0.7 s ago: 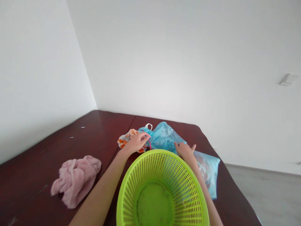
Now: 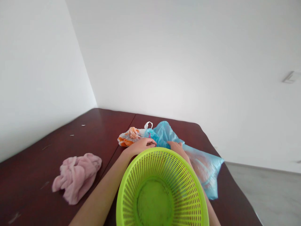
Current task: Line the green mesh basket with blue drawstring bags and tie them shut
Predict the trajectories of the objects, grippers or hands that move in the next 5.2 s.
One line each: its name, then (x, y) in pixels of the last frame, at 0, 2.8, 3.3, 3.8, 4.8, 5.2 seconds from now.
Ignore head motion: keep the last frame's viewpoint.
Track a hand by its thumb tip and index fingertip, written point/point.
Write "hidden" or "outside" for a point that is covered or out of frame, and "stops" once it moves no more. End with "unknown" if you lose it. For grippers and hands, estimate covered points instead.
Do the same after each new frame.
blue drawstring bag: (163, 134) (234, 211) (219, 186) stops
blue drawstring bag: (205, 168) (160, 140) (159, 135) (155, 133) (158, 133) (156, 137)
left hand: (157, 146)/(157, 146) (158, 136)/(152, 122) (161, 130)/(160, 115) (160, 127)/(157, 115) (155, 124)/(153, 127) (155, 133)/(156, 130)
right hand: (167, 149)/(166, 143) (193, 199)/(192, 183) (174, 133)/(169, 129) (154, 134)/(153, 133) (167, 124)/(166, 130) (160, 130)/(157, 135)

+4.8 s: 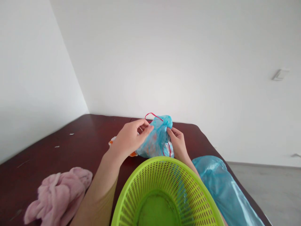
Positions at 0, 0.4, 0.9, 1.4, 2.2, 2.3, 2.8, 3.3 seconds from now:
blue drawstring bag: (156, 138) (154, 142) (158, 142) (159, 140) (158, 133) (158, 134) (152, 135) (151, 135)
bundled white and orange plastic bag: hidden hidden hidden (156, 149) (155, 145) (156, 145) (153, 147) (150, 142)
left hand: (153, 127)/(150, 132) (153, 137)/(154, 134) (151, 132)/(150, 133) (143, 131)/(154, 125) (138, 121)/(130, 109) (137, 121)/(131, 111) (137, 111)/(126, 102) (146, 123)/(140, 98)
right hand: (166, 127)/(165, 133) (159, 135)/(155, 140) (174, 126)/(171, 136) (183, 124)/(180, 128) (189, 125)/(194, 136) (193, 124)/(196, 136) (170, 136)/(177, 137) (165, 144)/(155, 142)

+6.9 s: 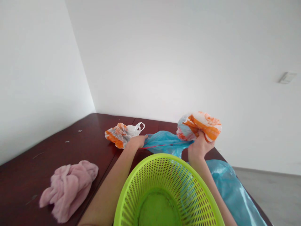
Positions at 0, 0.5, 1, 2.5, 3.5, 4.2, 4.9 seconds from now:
blue drawstring bag: (166, 144) (163, 149) (163, 149) (163, 149) (163, 151) (174, 141) (160, 138)
bundled white and orange plastic bag: (199, 127) (189, 121) (161, 134) (158, 124) hidden (149, 134) (137, 130)
crumpled orange and white plastic bag with handles: (121, 134) (121, 134) (121, 134) (121, 134) hidden (115, 144) (115, 144)
left hand: (145, 144)/(148, 137) (159, 139)/(156, 124) (163, 142)/(162, 131) (155, 122)/(156, 124) unknown
right hand: (200, 128)/(206, 128) (190, 124)/(197, 120) (166, 136)/(160, 135) (164, 132)/(169, 121) (169, 154)/(169, 141) (179, 128)/(180, 133) (173, 130)/(174, 134)

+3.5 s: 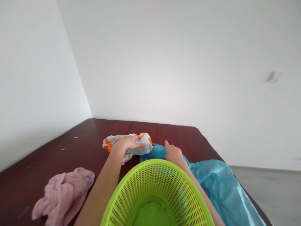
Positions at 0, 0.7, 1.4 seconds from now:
blue drawstring bag: (160, 154) (169, 143) (155, 141)
bundled white and orange plastic bag: hidden (145, 137) (132, 134)
right hand: (166, 156)/(166, 144) (174, 130)/(175, 134) (169, 132)/(170, 136)

